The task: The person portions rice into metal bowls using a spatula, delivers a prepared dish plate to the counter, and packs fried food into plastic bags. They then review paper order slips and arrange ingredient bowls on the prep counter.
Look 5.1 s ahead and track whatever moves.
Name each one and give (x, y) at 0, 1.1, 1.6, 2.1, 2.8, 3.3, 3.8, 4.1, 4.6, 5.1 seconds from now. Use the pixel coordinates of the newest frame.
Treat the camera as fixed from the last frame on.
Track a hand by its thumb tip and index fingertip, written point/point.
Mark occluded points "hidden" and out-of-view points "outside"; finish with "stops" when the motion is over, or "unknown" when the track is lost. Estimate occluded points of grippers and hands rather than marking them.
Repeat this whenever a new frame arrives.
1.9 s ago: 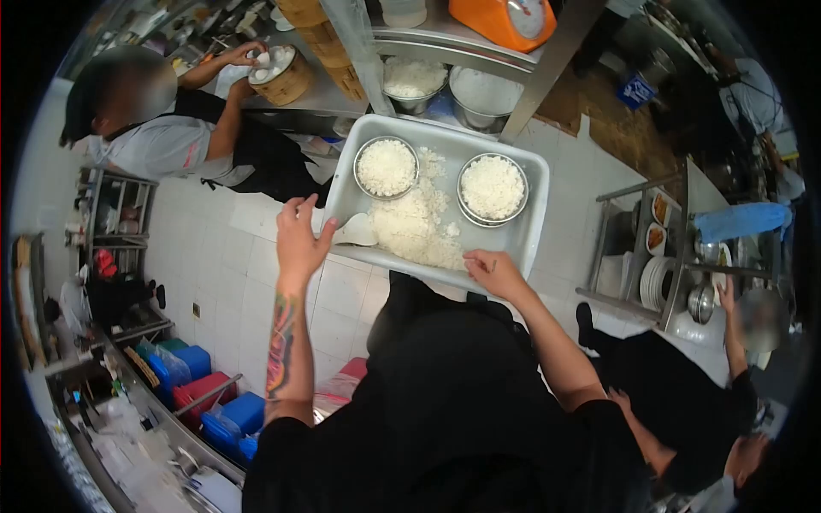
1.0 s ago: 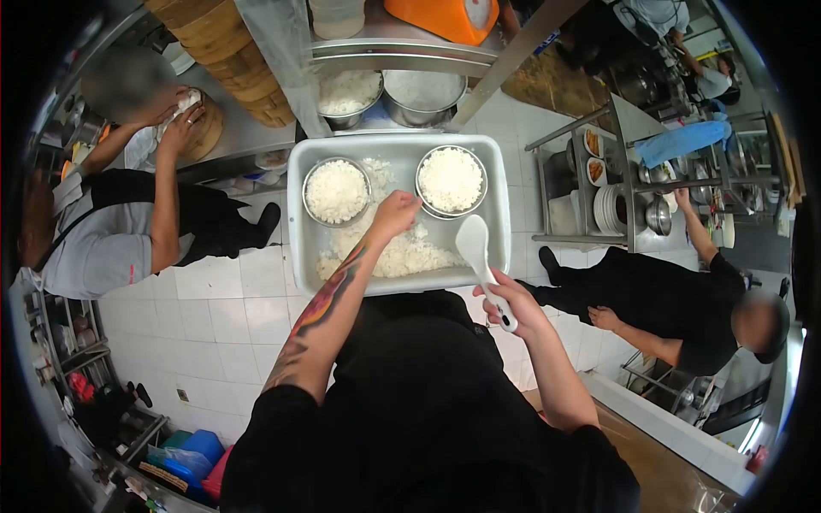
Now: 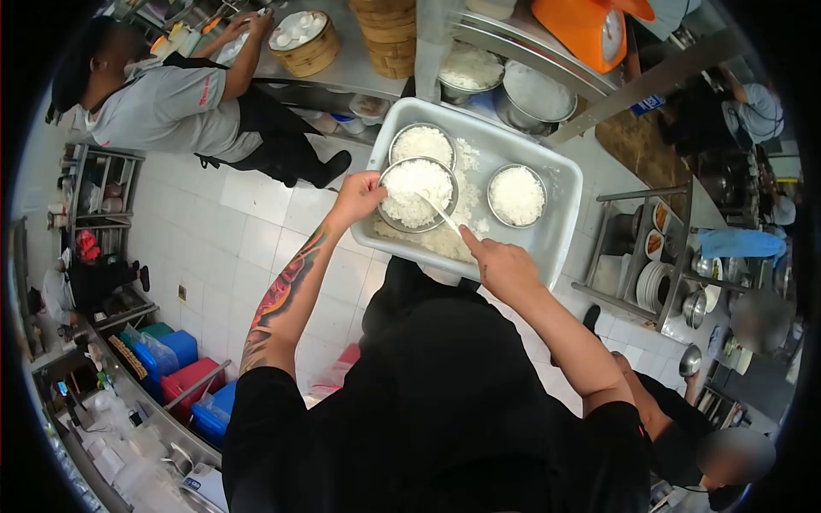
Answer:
white plastic rice spatula: (439, 210) (424, 228) (439, 178) (422, 188) (433, 196) (443, 214) (463, 247) (487, 246) (542, 259) (533, 254)
metal bowl of rice: (417, 194) (420, 168) (419, 166) (415, 160) (417, 188) (418, 191) (416, 154) (534, 58) outside outside
left hand: (384, 188)/(373, 192) (387, 155)/(380, 156) (390, 169)/(389, 174) (386, 171)/(386, 174) (384, 192)/(380, 198) (384, 184)/(372, 186) (384, 158)/(386, 158) (469, 47)/(483, 57) outside outside
right hand: (489, 256)/(466, 226) (461, 262)/(442, 237) (467, 233)/(453, 197) (462, 233)/(440, 202) (459, 240)/(448, 212) (479, 250)/(459, 224) (498, 271)/(484, 250) (513, 275)/(503, 254) (563, 282)/(553, 264) (552, 279)/(543, 259)

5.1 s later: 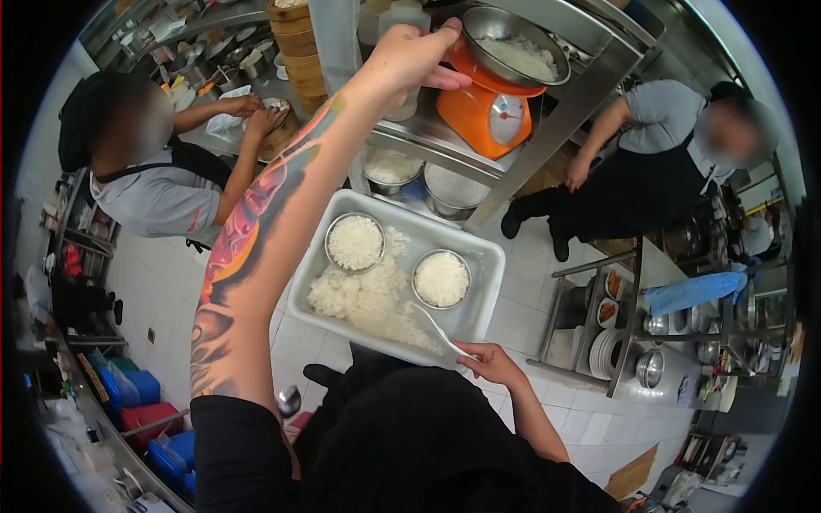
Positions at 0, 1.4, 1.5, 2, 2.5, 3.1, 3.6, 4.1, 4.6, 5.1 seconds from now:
white plastic rice spatula: (443, 333) (472, 350) (472, 350) (472, 350) hidden hidden hidden hidden hidden hidden
metal bowl of rice: (513, 49) (435, 304) (420, 306) (441, 355) (646, 423) (677, 346) (677, 346) hidden hidden hidden
small metal bowl with white residue: hidden hidden (695, 317) (695, 317) (695, 317) (695, 317) (694, 406) outside hidden hidden
left hand: (463, 19)/(447, 43) (402, 301)/(407, 297) (387, 303)/(388, 304) (410, 361)/(411, 354) (639, 411)/(637, 412) (695, 348)/(688, 348) (686, 410)/(685, 404) (665, 445)/(663, 437) (642, 447)/(636, 445) (589, 467)/(588, 463)
right hand: (461, 356)/(453, 338) (444, 300)/(433, 293) (438, 309)/(433, 309) (507, 367)/(507, 365) (578, 493)/(574, 494) (557, 502)/(551, 503) (682, 453)/(680, 451) outside outside (673, 470)/(672, 470)

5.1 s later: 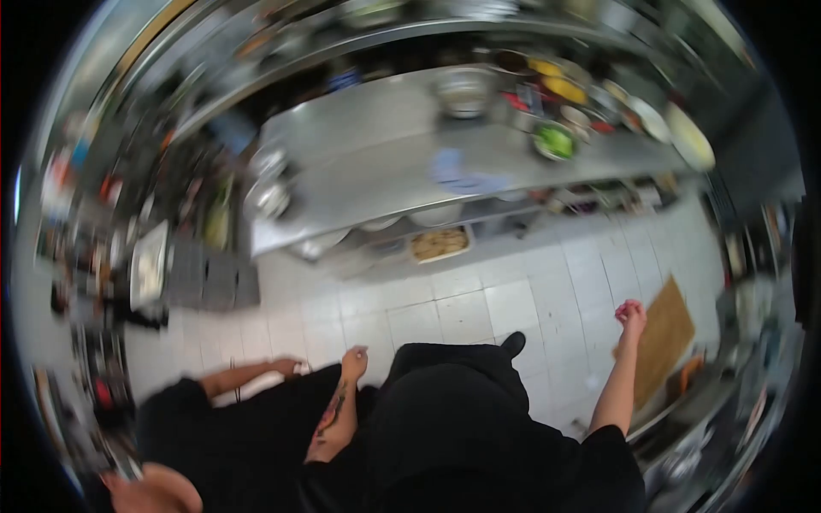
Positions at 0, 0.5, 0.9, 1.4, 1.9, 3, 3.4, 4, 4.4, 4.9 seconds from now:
blue cleaning cloth: (459, 174) (459, 174) (440, 164) (391, 168) (391, 196) (454, 158) (458, 166) stops
small steel mixing bowl: (268, 199) (268, 199) (268, 199) (262, 196) (338, 190) (423, 166) (462, 233) (567, 231) (569, 218) (573, 222)
left hand: (363, 349)/(365, 345) (347, 380)/(345, 381) (255, 209)/(244, 208) (243, 191)/(239, 193) (319, 192)/(322, 194) (419, 169)/(419, 168) (466, 228)/(467, 227) (563, 232)/(563, 234) (565, 217)/(565, 219) (568, 226)/(568, 227)
right hand: (628, 300)/(625, 299) (438, 265)/(434, 263) (435, 171)/(440, 165) (387, 175)/(390, 164) (390, 198)/(392, 186) (482, 170)/(484, 158) (582, 207)/(582, 207) (574, 183)/(570, 178) (571, 180)/(568, 177) (584, 200)/(581, 200)

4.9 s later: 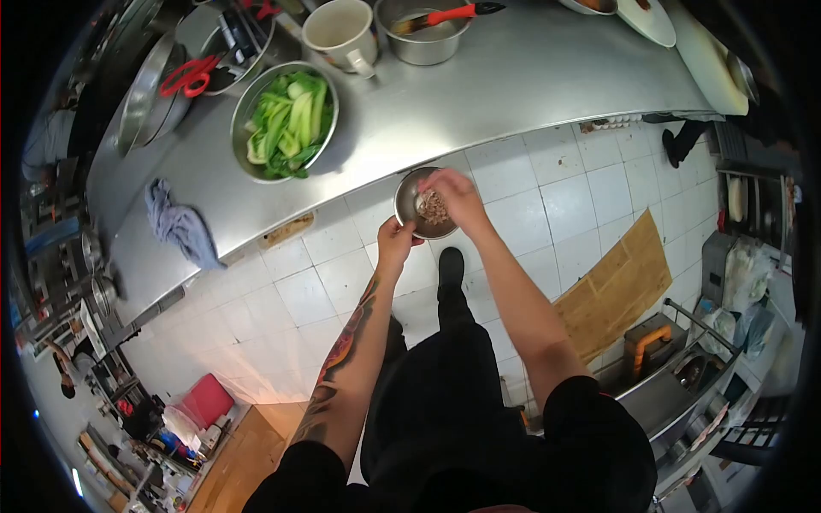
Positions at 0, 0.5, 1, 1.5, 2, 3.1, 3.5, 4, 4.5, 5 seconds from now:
blue cleaning cloth: (181, 226) (181, 226) (181, 226) (181, 217) (138, 242) hidden hidden hidden hidden hidden
small steel mixing bowl: (428, 203) (233, 269) (96, 216) stops
small steel mixing bowl: (102, 297) (102, 297) (102, 297) (97, 294) (176, 257) (462, 318) (503, 179) (512, 164) (526, 173) (571, 152)
handful of diced meat: (432, 206) (244, 271) (102, 218) stops
handful of chopped green onions: hidden hidden hidden hidden hidden hidden hidden hidden (526, 177) (567, 157)
left hand: (412, 219)/(416, 218) (196, 332)/(215, 329) (100, 311)/(103, 318) (95, 313)/(101, 311) (173, 278)/(179, 274) (469, 331)/(469, 325) (510, 202)/(511, 198) (520, 186)/(522, 187) (532, 196)/(533, 194) (572, 172)/(574, 175)
right hand: (434, 178)/(426, 179) (215, 275)/(213, 251) (126, 251)/(124, 232) (172, 233)/(147, 229) (137, 269)/(119, 252) (492, 104)/(485, 85) (493, 94)/(486, 87) (525, 104)/(519, 97) (545, 149)/(538, 144) (567, 77)/(562, 62)

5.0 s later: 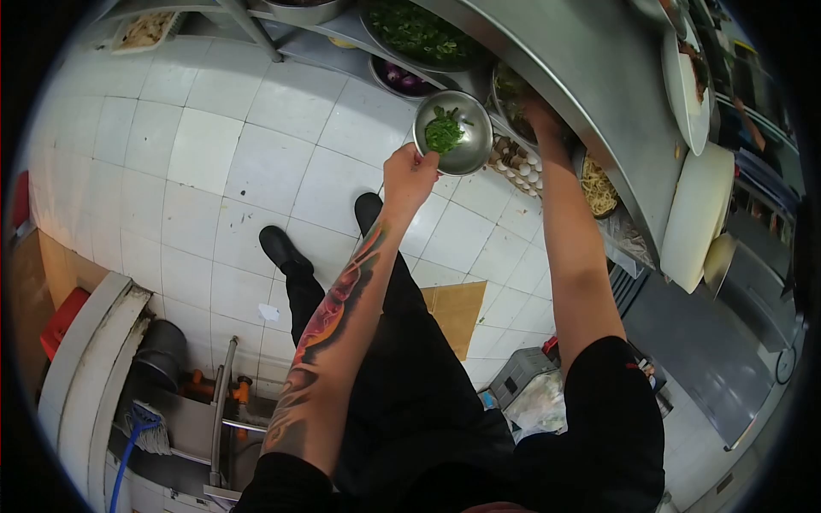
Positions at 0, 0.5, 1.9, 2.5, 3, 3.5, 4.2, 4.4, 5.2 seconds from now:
white plate of rice, meat and broccoli: (688, 80) (688, 80) (728, 159) hidden hidden hidden hidden hidden hidden
right hand: (525, 80)/(535, 65) (534, 125)/(535, 110) (707, 194)/(704, 184) unknown

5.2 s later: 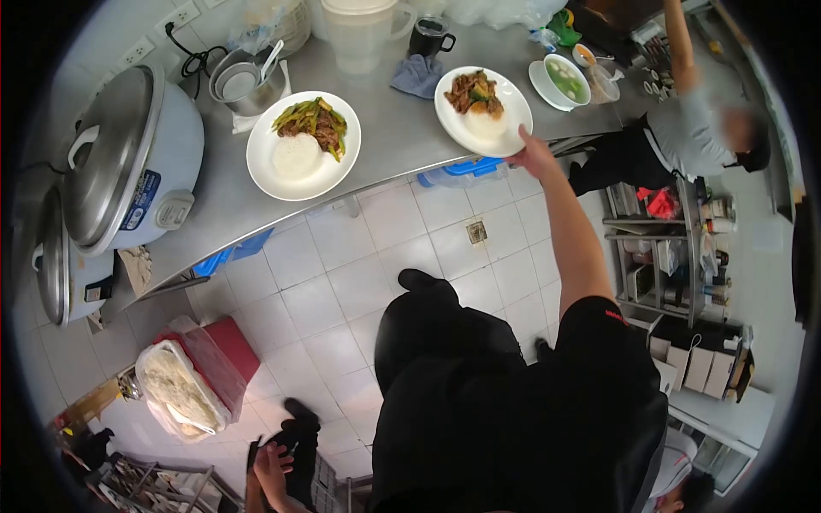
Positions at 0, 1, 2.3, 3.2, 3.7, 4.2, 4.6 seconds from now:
white plate of rice, meat and broccoli: (484, 112) (482, 93) stops
white plate of rice, meat and green beans: (304, 145) (367, 144) hidden hidden hidden (252, 321) (252, 321)
left hand: (270, 443)/(275, 441) outside/(323, 510) outside outside outside outside (252, 479)/(260, 472)
right hand: (519, 129)/(508, 132) (402, 155)/(397, 153) (204, 434)/(206, 434) outside outside outside outside

